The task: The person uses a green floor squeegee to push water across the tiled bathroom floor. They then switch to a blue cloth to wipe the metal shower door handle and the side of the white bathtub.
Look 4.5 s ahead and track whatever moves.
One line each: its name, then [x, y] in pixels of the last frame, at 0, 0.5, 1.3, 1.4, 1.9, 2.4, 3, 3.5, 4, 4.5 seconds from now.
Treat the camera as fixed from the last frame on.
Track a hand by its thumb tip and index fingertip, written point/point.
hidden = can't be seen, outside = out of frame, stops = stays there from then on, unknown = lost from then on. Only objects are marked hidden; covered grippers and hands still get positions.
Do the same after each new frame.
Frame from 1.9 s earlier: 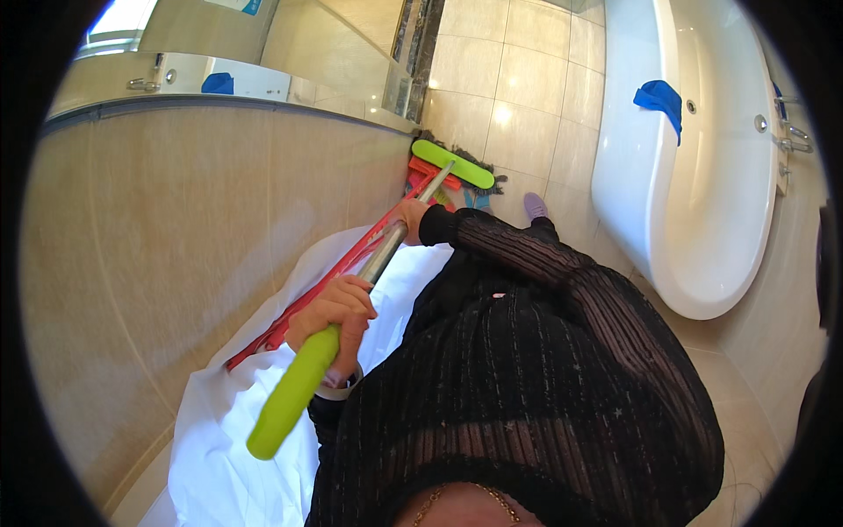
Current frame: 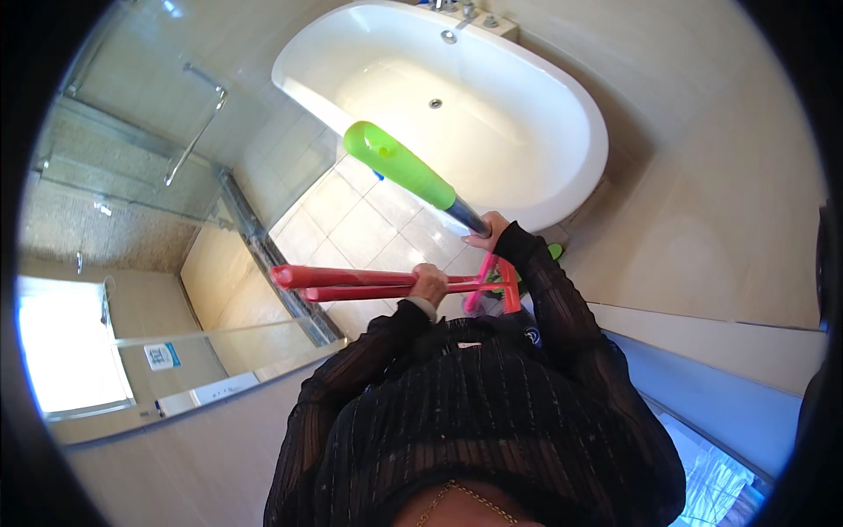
green mop with metal pole: [469, 220] [530, 185] [581, 180] [592, 177] [616, 199] [604, 207] stops
bunch of red-handled floor cleaning tools: [415, 283] [515, 240] [559, 216] [565, 204] [584, 221] [568, 223] [568, 223] hidden hidden hidden
blue cleaning cloth: [378, 175] [378, 175] [378, 175] [378, 175] [378, 175] [378, 175] [378, 175] [378, 175] [405, 168] [406, 182]
left hand: [434, 279]/[428, 279] [516, 241]/[519, 238] [527, 253]/[530, 254] [485, 248]/[484, 248] [345, 299]/[350, 296] [350, 298]/[353, 292] [243, 158]/[255, 148] [173, 77]/[172, 65] [166, 72]/[154, 81] [147, 106]/[142, 120]
right hand: [464, 244]/[480, 241] [515, 211]/[517, 196] [612, 195]/[627, 184] [639, 195]/[653, 184] [629, 215]/[653, 221] [593, 250]/[616, 281] [489, 250]/[498, 251] [421, 191]/[420, 174] [409, 188]/[406, 185] [420, 188]/[415, 179]

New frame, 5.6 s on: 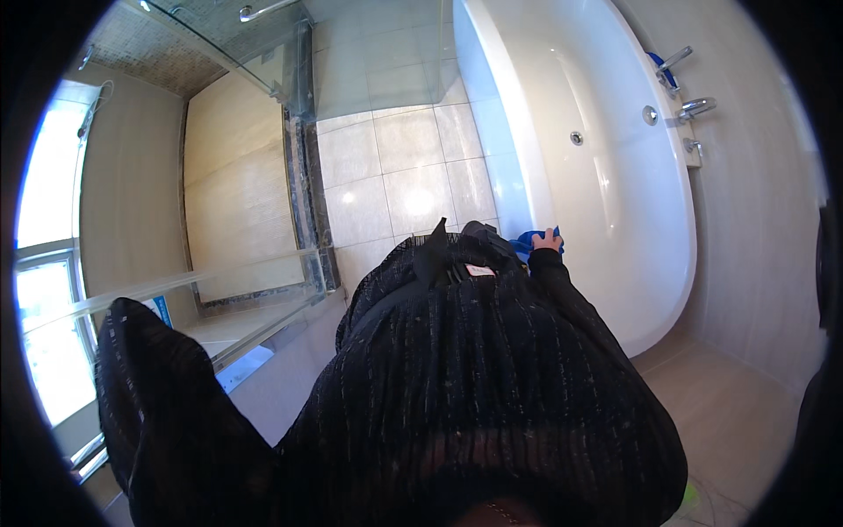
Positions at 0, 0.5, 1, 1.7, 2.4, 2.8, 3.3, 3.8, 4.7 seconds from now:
blue cleaning cloth: [531, 242] [514, 175] [483, 88] [379, 110] [343, 105] [367, 57] [336, 66] [338, 31] outside
left hand: outside outside [383, 62]/[378, 36] [376, 123]/[357, 120] [338, 126]/[328, 121] [354, 76]/[345, 76] [335, 78]/[323, 75] [321, 37]/[315, 39] outside
right hand: [536, 244]/[534, 243] [527, 224]/[534, 221] [475, 89]/[481, 88] [411, 117]/[411, 117] [362, 116]/[367, 108] [395, 65]/[385, 56] [365, 68]/[361, 66] [361, 22]/[353, 29] outside

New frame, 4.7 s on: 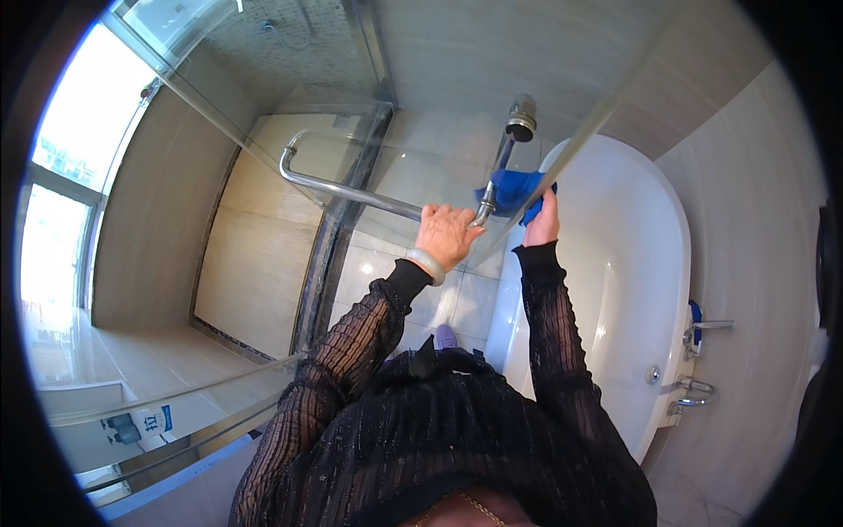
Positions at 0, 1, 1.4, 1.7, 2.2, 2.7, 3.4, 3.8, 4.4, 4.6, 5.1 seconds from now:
blue cleaning cloth: [516, 192] [449, 319] [349, 393] [334, 414] [315, 406] [221, 394] [203, 412] [183, 408] [180, 409] [171, 402] [165, 380]
glass shower door with metal handle: [389, 198] [341, 248] [271, 286] [239, 306] [219, 304] [220, 295] [221, 292] [223, 286] [198, 311] [195, 306] [196, 290]
left hand: [482, 229]/[470, 225] [401, 337]/[399, 318] [369, 411]/[334, 387] [290, 405]/[272, 402] [258, 405]/[231, 411] [259, 407]/[231, 416] [252, 407]/[230, 416] [255, 406]/[232, 409] [239, 410]/[220, 406] [235, 408]/[225, 406] [246, 411]/[241, 410]
right hand: [549, 184]/[527, 178] [459, 318]/[444, 300] [357, 404]/[351, 390] [340, 408]/[332, 396] [317, 407]/[311, 397] [239, 405]/[223, 385] [219, 420]/[201, 422] [181, 420]/[166, 388] [172, 410]/[165, 385] [158, 406]/[155, 386] [179, 387]/[167, 388]

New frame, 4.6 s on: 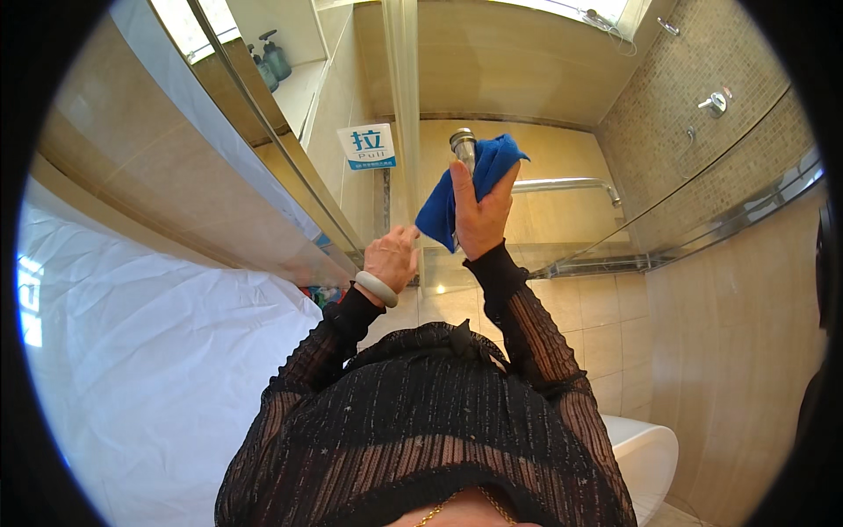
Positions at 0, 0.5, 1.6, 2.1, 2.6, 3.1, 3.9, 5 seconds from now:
blue cleaning cloth: [469, 187] [460, 157] [425, 41] [401, 99] [399, 140] [461, 159] [440, 201] [462, 195]
glass shower door with metal handle: [537, 184] [535, 172] [535, 172] [535, 172] [535, 172] [535, 172] [527, 170] [526, 172]
left hand: [419, 251]/[414, 235] [424, 269]/[418, 259] [409, 310]/[409, 301] [404, 308]/[399, 302] [426, 295]/[424, 289] [423, 223]/[420, 221] [467, 119]/[465, 132] [463, 126]/[463, 158]
right hand: [457, 164]/[481, 155] [450, 178]/[451, 161] [390, 61]/[412, 40] [391, 110]/[401, 100] [393, 158]/[392, 149] [435, 182]/[469, 157] [435, 216]/[447, 183] [451, 207]/[448, 191]

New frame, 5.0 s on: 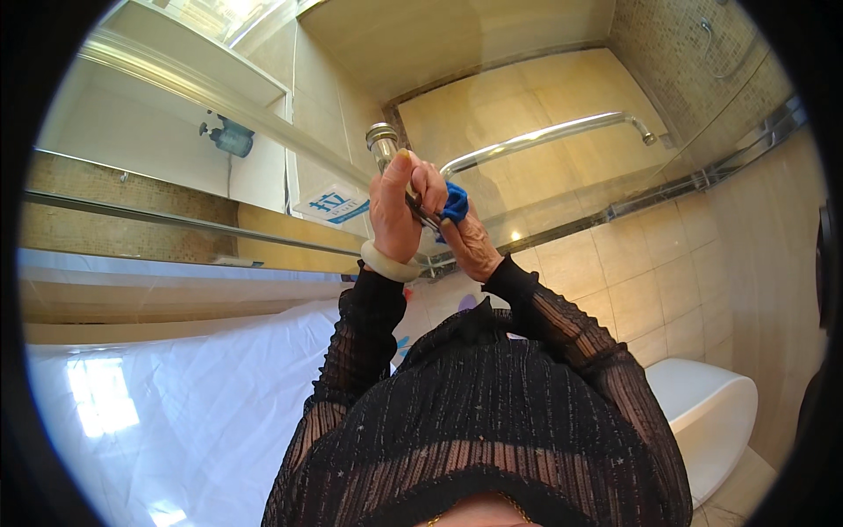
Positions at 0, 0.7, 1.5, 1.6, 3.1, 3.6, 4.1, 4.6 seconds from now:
blue cleaning cloth: [452, 204] [458, 204] [400, 154] [395, 172] [494, 171] [494, 184] [559, 147] [638, 130]
left hand: [394, 153]/[415, 187] [391, 155]/[411, 185] [403, 195]/[415, 174] [399, 195]/[415, 174] [389, 179]/[422, 191] [387, 180]/[420, 193] [387, 179]/[418, 192] [379, 181]/[414, 192]
right hand: [443, 222]/[435, 205] [456, 205]/[449, 199] [388, 190]/[391, 168] [388, 193]/[395, 169] [490, 175]/[495, 164] [484, 207]/[486, 203] [522, 146]/[550, 136] [637, 121]/[637, 124]

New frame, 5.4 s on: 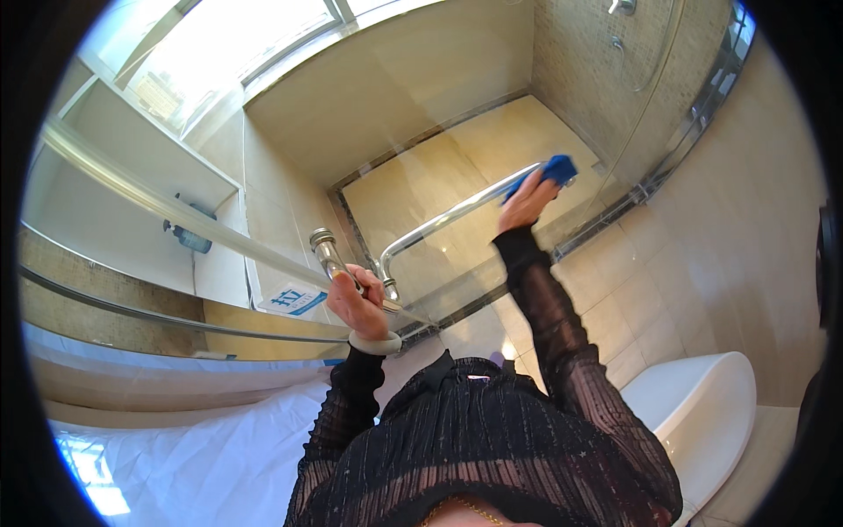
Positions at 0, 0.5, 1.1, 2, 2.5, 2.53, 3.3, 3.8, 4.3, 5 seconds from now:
blue cleaning cloth: [547, 177] [474, 220] [429, 246] [402, 308] [419, 316] [419, 325] [555, 173] [549, 182] [537, 181] [607, 143]
left hand: [332, 275]/[362, 281] [331, 276]/[363, 282] [347, 274]/[375, 272] [390, 316]/[383, 291] [384, 326]/[374, 305] [385, 327]/[374, 305] [399, 309]/[383, 295] [390, 307]/[370, 296] [497, 291]/[489, 280] [577, 222]/[574, 201]
right hand: [535, 173]/[535, 177] [453, 228]/[469, 221] [416, 269]/[410, 247] [387, 320]/[407, 298] [417, 297]/[421, 293] [419, 299]/[421, 298] [561, 156]/[563, 157] [544, 178]/[570, 173] [531, 177]/[558, 163] [600, 149]/[619, 139]

